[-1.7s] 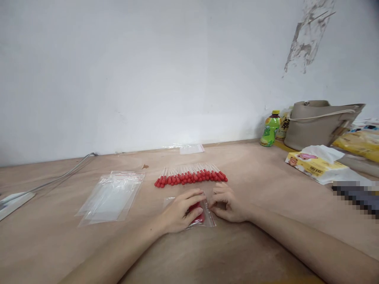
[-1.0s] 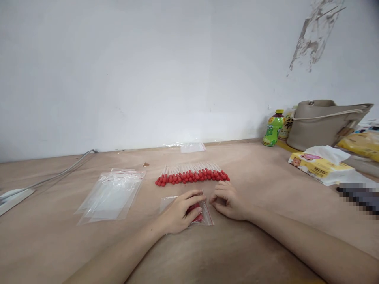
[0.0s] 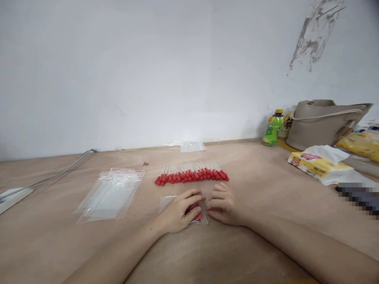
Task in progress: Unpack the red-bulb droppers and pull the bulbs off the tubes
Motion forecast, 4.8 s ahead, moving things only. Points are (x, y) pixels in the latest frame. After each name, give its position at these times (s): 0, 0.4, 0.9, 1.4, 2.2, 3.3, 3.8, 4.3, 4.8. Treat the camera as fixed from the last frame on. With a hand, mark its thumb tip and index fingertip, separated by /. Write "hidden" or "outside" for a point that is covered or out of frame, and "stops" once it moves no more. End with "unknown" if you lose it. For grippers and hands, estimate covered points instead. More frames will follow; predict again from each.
bunch of red-bulb droppers: (192, 209) (191, 212) (190, 213) (185, 205) (189, 201) (214, 183) (227, 162) (221, 171) (225, 172)
bunch of red-bulb droppers: (194, 217) (191, 217) (190, 217) (186, 213) (190, 209) stops
left hand: (199, 209)/(208, 198) (200, 205)/(205, 205) (197, 205)/(196, 208) (188, 191)/(196, 184) (187, 214)/(189, 193) (187, 214)/(189, 196) unknown
right hand: (206, 209)/(209, 211) (208, 205)/(206, 209) (208, 205)/(206, 210) (203, 201)/(198, 203) (198, 207)/(197, 195) (223, 178)/(220, 173) (226, 165)/(224, 159) (220, 170)/(215, 167) (229, 167)/(227, 168)

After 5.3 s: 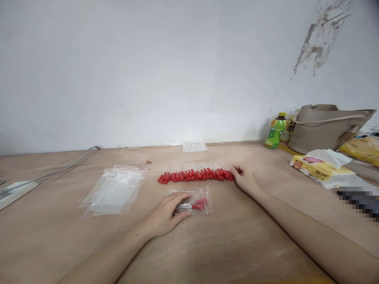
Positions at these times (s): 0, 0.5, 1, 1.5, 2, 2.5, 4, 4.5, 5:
clear zip bag: (191, 202) (190, 202) (188, 204) (189, 204) (190, 204) (184, 208) (178, 212) (176, 217) (116, 188)
bunch of red-bulb droppers: (193, 206) (193, 205) (192, 208) (196, 207) (204, 199) (218, 163) (226, 172) (226, 172) hidden
left hand: (189, 212)/(193, 196) (190, 214)/(192, 194) (190, 215)/(192, 194) (190, 218)/(193, 196) (186, 214)/(194, 200) (183, 211)/(190, 206) (187, 225)/(195, 206) (178, 199)/(171, 204) (115, 180)/(119, 178)
right hand: (232, 168)/(230, 168) (201, 205)/(201, 201) (200, 216)/(202, 207) (203, 216)/(203, 205) (209, 205)/(209, 196) (229, 157)/(226, 155) (204, 212)/(198, 209) (206, 214)/(198, 212) (208, 212)/(202, 210)

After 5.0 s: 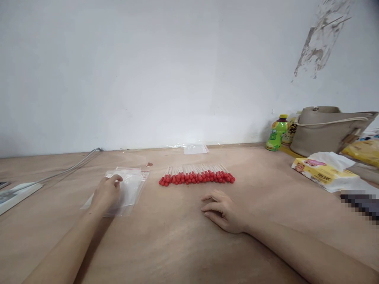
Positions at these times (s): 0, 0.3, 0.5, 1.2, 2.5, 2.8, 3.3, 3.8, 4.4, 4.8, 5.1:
red rubber bulb: hidden hidden (161, 183) (166, 182) (185, 198) (185, 197) (187, 199) (188, 201) (187, 204) (188, 200) (188, 200)
clear dropper tube: hidden hidden (165, 172) (168, 171) (194, 196) (194, 196) (196, 198) (197, 200) (196, 204) (196, 200) (196, 200)
left hand: (118, 182)/(121, 180) (119, 183)/(121, 179) (151, 182)/(150, 179) (166, 177)/(168, 175) (190, 199)/(194, 196) (189, 200)/(194, 195) (190, 200)/(195, 198) (189, 203)/(196, 200) (189, 205)/(194, 206) (190, 203)/(192, 198) (191, 202)/(193, 200)
right hand: (209, 214)/(202, 213) (209, 212)/(202, 210) (210, 207)/(203, 201) (211, 204)/(203, 196) (197, 199)/(191, 197) (195, 201)/(190, 198) (196, 200)/(192, 204) (197, 203)/(195, 204) (197, 206)/(194, 203) (196, 203)/(189, 197) (197, 203)/(194, 202)

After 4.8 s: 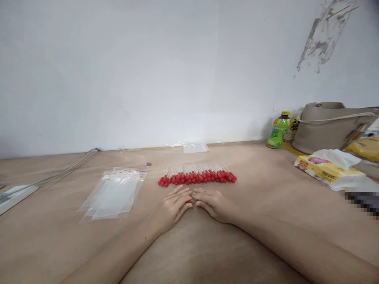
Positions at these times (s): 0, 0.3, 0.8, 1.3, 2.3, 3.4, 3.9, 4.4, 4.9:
red rubber bulb: (189, 201) (189, 201) (188, 204) (186, 207) hidden hidden (157, 187) stops
clear dropper tube: (197, 201) (197, 201) (197, 204) (197, 206) (187, 191) (187, 197) stops
red rubber bulb: hidden hidden hidden hidden (162, 183) (165, 183) (180, 198) (182, 200) (184, 201)
clear dropper tube: hidden hidden hidden hidden (167, 172) (167, 171) (197, 198) (196, 200) (194, 201)
left hand: (191, 204)/(193, 199) (191, 203)/(194, 200) (190, 206)/(193, 209) (188, 210)/(194, 210) (153, 184)/(153, 178) (163, 174)/(160, 179) (175, 200)/(176, 198) (181, 204)/(185, 193) (187, 204)/(191, 197)
right hand: (198, 204)/(189, 197) (198, 204)/(195, 203) (200, 205)/(196, 203) (204, 207)/(196, 205) (189, 199)/(191, 200) (197, 201)/(194, 196) (200, 200)/(200, 178) (196, 203)/(194, 200) (193, 204)/(188, 199)

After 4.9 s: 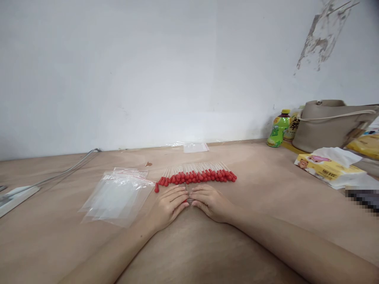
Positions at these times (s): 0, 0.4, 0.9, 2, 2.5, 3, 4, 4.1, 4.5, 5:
red rubber bulb: (184, 200) (185, 203) (183, 205) (140, 181) (147, 182) (154, 184) stops
clear dropper tube: (194, 200) (194, 202) (193, 205) (198, 192) (193, 191) (192, 195) stops
red rubber bulb: hidden hidden hidden hidden hidden (162, 182) (171, 178) (171, 178) (169, 182) (185, 201)
clear dropper tube: hidden hidden hidden hidden hidden (166, 171) (176, 174) (178, 175) (182, 176) (199, 201)
left hand: (187, 204)/(191, 197) (186, 205)/(192, 201) (185, 207)/(189, 203) (140, 177)/(142, 184) (152, 183)/(150, 179) (146, 183)/(147, 180) (180, 175)/(176, 179) (179, 174)/(175, 179) (172, 184)/(171, 183) (184, 206)/(186, 198)
right hand: (193, 204)/(188, 198) (194, 205)/(191, 204) (197, 206)/(192, 204) (206, 196)/(200, 191) (202, 195)/(198, 198) (191, 206)/(189, 197) (192, 211)/(192, 200) (196, 212)/(195, 202) (205, 197)/(206, 175) (201, 204)/(198, 202)

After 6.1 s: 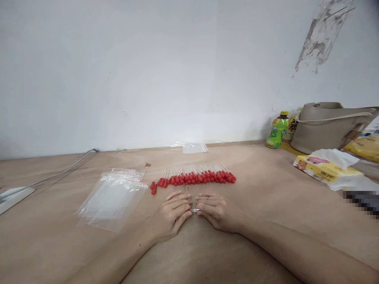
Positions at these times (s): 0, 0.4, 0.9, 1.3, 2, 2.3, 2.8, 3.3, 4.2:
red rubber bulb: (189, 211) (186, 212) (147, 175) (143, 182) (145, 183) (146, 184) stops
clear dropper tube: (198, 211) (197, 212) (198, 188) (198, 192) (194, 200) (194, 200) (194, 200) hidden hidden
red-bulb dropper: hidden hidden hidden (163, 179) (166, 178) (168, 177) (187, 196) (192, 204) (194, 210)
left hand: (189, 213)/(195, 211) (187, 215)/(193, 213) (149, 179)/(151, 175) (150, 181)/(146, 177) (174, 180)/(169, 183) (167, 177)/(164, 182) (174, 200)/(174, 198) (188, 210)/(192, 197) (189, 212)/(194, 212)
right hand: (200, 213)/(195, 214) (201, 214)/(195, 212) (206, 192)/(200, 187) (203, 196)/(199, 198) (190, 215)/(192, 201) (191, 215)/(190, 201) (205, 200)/(208, 175) (201, 208)/(200, 204) (199, 213)/(198, 215)

